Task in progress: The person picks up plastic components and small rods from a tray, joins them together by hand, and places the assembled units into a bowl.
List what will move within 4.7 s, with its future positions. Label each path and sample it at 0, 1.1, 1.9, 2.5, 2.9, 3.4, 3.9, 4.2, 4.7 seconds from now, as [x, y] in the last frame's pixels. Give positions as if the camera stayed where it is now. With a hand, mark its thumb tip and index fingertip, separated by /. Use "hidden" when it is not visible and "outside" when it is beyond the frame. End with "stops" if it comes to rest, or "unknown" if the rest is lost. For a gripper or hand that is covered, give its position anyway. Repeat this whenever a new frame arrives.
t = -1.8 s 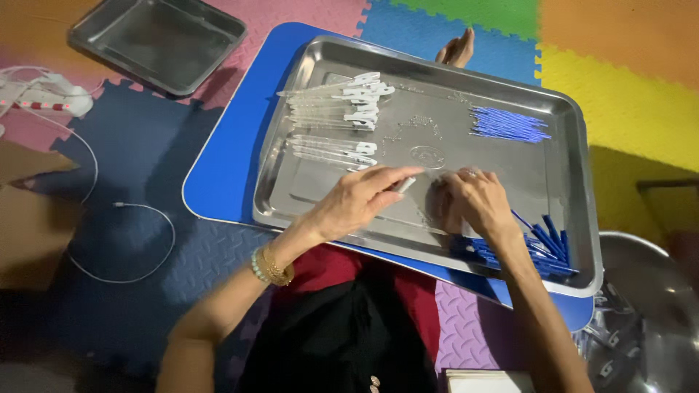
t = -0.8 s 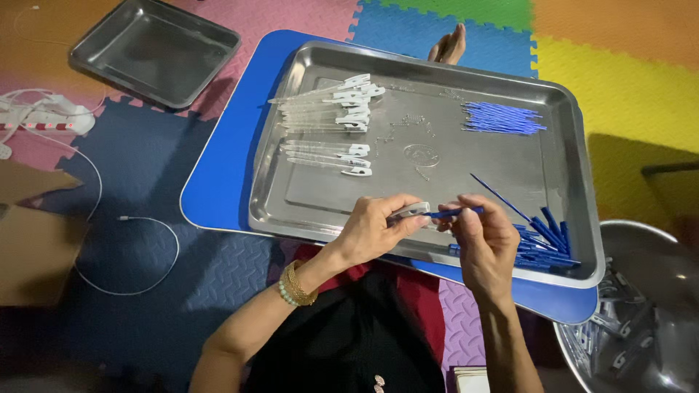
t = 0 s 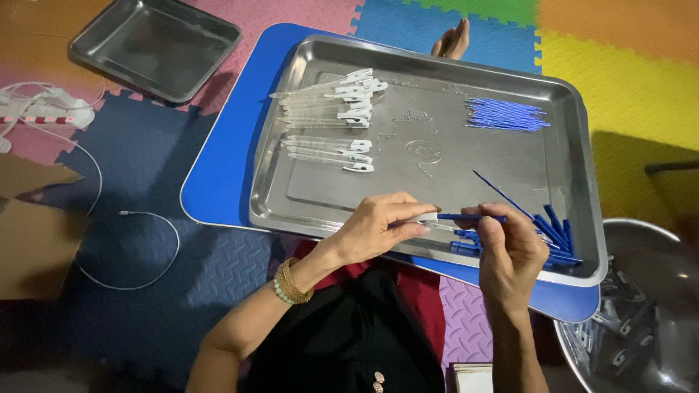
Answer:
clear pen barrel with white clip: [415, 219] [421, 225] [439, 223] hidden hidden hidden hidden hidden hidden
thin blue pen refill: [506, 196] [506, 196] [506, 196] [506, 196] [506, 196] [482, 189] [428, 211] [420, 209] [418, 204]
left hand: [425, 228]/[438, 209] [426, 236]/[434, 216] [441, 234]/[450, 217] [409, 213]/[412, 183] [403, 204]/[396, 200] [424, 175]/[427, 170] [429, 169]/[436, 164] [426, 167]/[432, 163] [425, 173]/[432, 169]
right hand: [485, 218]/[482, 206] [454, 223]/[471, 208] [458, 224]/[460, 211] [697, 233]/[698, 230] [612, 241]/[613, 237] [501, 197]/[510, 193] [456, 227]/[455, 219] [451, 228]/[449, 222] [451, 223]/[448, 217]

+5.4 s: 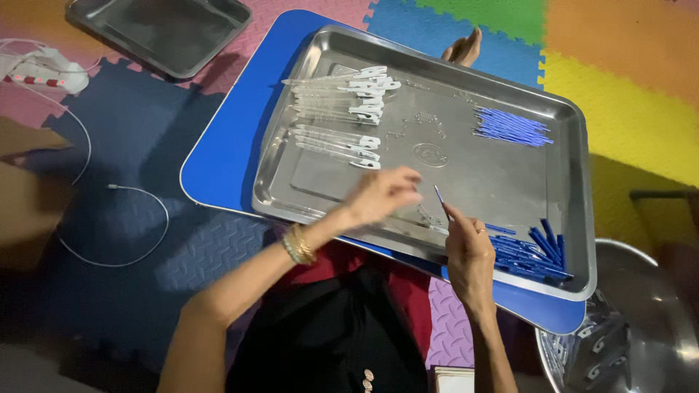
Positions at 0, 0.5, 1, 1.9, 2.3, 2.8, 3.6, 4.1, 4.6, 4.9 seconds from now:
thin blue pen refill: [442, 203] [418, 205] [417, 208] hidden hidden hidden hidden hidden hidden hidden
clear pen barrel with white clip: [340, 156] [352, 167] [381, 195] [421, 198] [429, 189] [426, 189] [441, 199] [434, 210] [432, 214] [432, 216]
dark blue plastic pen plunger: [499, 229] [499, 229] [499, 229] [489, 211] [485, 203] [450, 211] [495, 202] [483, 210] stops
left hand: [418, 197]/[420, 188] [357, 173]/[361, 169] [381, 195]/[387, 193] [420, 209]/[434, 191] [433, 206]/[441, 188] [443, 203]/[444, 198] [444, 207]/[456, 194] [436, 220]/[454, 203] [435, 228]/[449, 211] [435, 229]/[446, 214]
right hand: [453, 234]/[445, 207] [438, 227]/[422, 208] [443, 230]/[423, 215] [494, 222]/[493, 212] [483, 212]/[485, 205] [454, 223]/[458, 211] [530, 203]/[516, 200] [513, 206]/[501, 203] [497, 204]/[502, 195] [486, 204]/[494, 198]

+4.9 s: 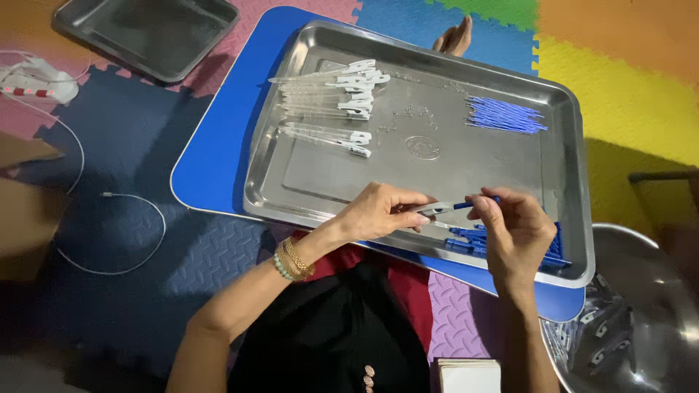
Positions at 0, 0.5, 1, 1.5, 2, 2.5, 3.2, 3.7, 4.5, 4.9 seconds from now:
clear pen barrel with white clip: [423, 210] [422, 210] [422, 209] [418, 208] [418, 211] [424, 210] [455, 215] hidden hidden hidden
dark blue plastic pen plunger: [473, 203] [472, 203] [471, 205] [472, 205] [467, 208] [466, 204] [488, 211] hidden hidden hidden
left hand: [428, 222]/[439, 207] [427, 222]/[437, 206] [424, 221]/[435, 204] [418, 219]/[429, 202] [420, 222]/[430, 205] [426, 221]/[437, 204] [452, 222]/[463, 209] [372, 157]/[371, 157] [415, 216]/[421, 208] [409, 213]/[411, 214]
right hand: [478, 196]/[486, 188] [478, 196]/[483, 190] [484, 196]/[494, 191] [492, 195]/[503, 191] [476, 201]/[484, 195] [467, 200]/[480, 191] [471, 212]/[459, 199] [676, 307]/[691, 300] [494, 147]/[501, 136] [492, 185]/[495, 184]

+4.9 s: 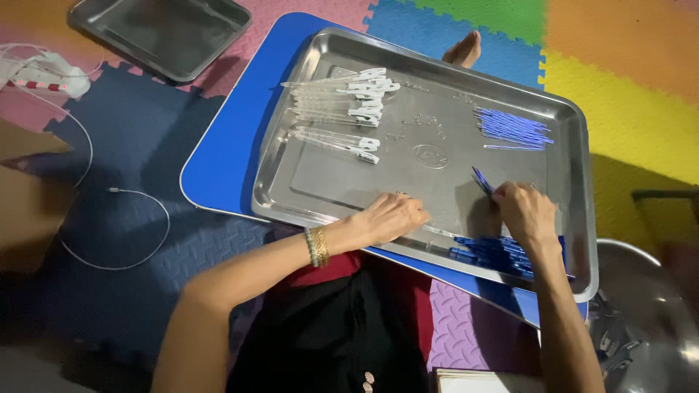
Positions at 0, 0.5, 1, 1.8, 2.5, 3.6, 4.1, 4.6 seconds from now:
thin blue pen refill: [485, 186] [461, 216] [434, 194] [427, 210] [420, 205] [410, 201] [411, 204] [438, 210]
thin blue pen refill: [483, 182] [490, 198] stops
thin blue pen refill: [487, 183] [494, 197] stops
clear pen barrel with white clip: [340, 148] [340, 148] [340, 148] [340, 148] [340, 148] [346, 168] [376, 188] [387, 196]
left hand: [414, 220]/[416, 221] [416, 200]/[421, 195] [421, 221]/[424, 216] [406, 183]/[408, 179] [410, 183]/[411, 181] [360, 174]/[365, 167] [379, 190]/[386, 187] [396, 208]/[397, 200]
right hand: [496, 196]/[500, 195] [465, 230]/[464, 220] [433, 210]/[434, 206] [436, 225]/[434, 218] [430, 223]/[425, 216] [427, 217]/[415, 203] [435, 219]/[419, 209] [463, 184]/[463, 162]

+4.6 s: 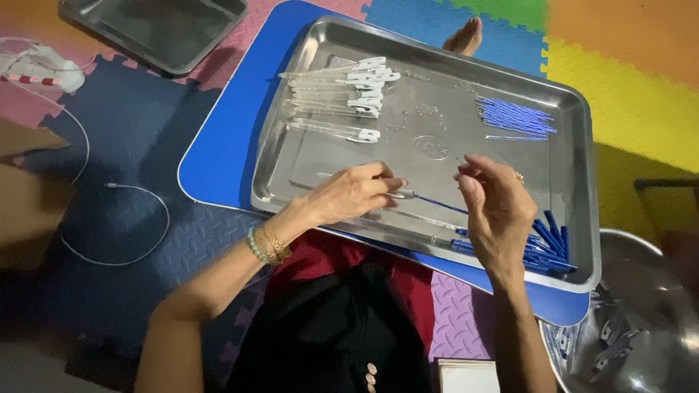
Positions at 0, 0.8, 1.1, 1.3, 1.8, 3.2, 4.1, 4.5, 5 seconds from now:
clear pen barrel with white clip: [388, 191] [421, 190] [420, 192] [427, 195] [420, 203] [425, 224] [408, 234] [431, 238] [532, 257]
dark blue plastic pen plunger: hidden hidden hidden hidden [463, 225] [475, 216] hidden hidden hidden
left hand: [396, 202]/[397, 194] [422, 203]/[438, 181] [422, 202]/[440, 175] [432, 203]/[448, 179] [448, 215]/[447, 212] [426, 227]/[445, 215] [435, 224]/[450, 215] [446, 234]/[455, 237] [481, 252]/[490, 226]
right hand: [464, 178]/[465, 156] [499, 243]/[496, 230] [502, 241]/[502, 234] [505, 226]/[506, 217] [452, 236]/[465, 217] [479, 208]/[483, 202] [456, 216]/[454, 208] [480, 216]/[473, 212] [534, 238]/[543, 239]

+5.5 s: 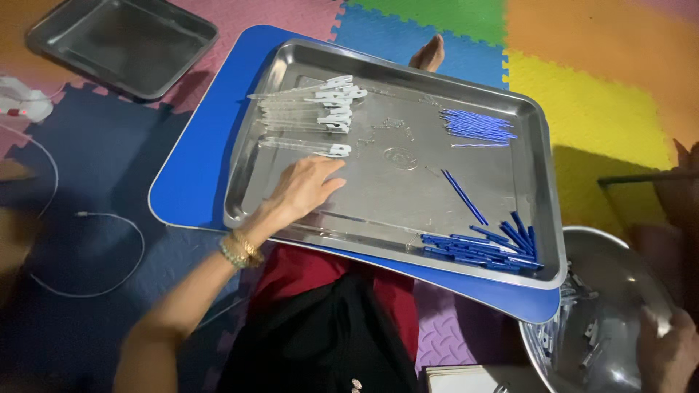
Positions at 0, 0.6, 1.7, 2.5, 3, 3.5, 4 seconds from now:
thin blue pen refill: [463, 198] [454, 189] [452, 201] [428, 212] [400, 226] [398, 213] [385, 210]
clear pen barrel with white clip: [310, 148] [310, 148] [310, 148] [310, 148] [310, 148] [317, 166] [344, 195]
left hand: [343, 184]/[342, 162] [375, 177]/[378, 173] [412, 179]/[416, 177] [398, 203]/[414, 201] [393, 200]/[403, 189] [329, 173]/[333, 163] [352, 203]/[356, 194]
right hand: [636, 293]/[644, 289] [468, 205]/[474, 195] [472, 221]/[472, 213] [459, 222]/[451, 217] [424, 236]/[419, 232] [420, 226]/[415, 219] [415, 222]/[408, 214]

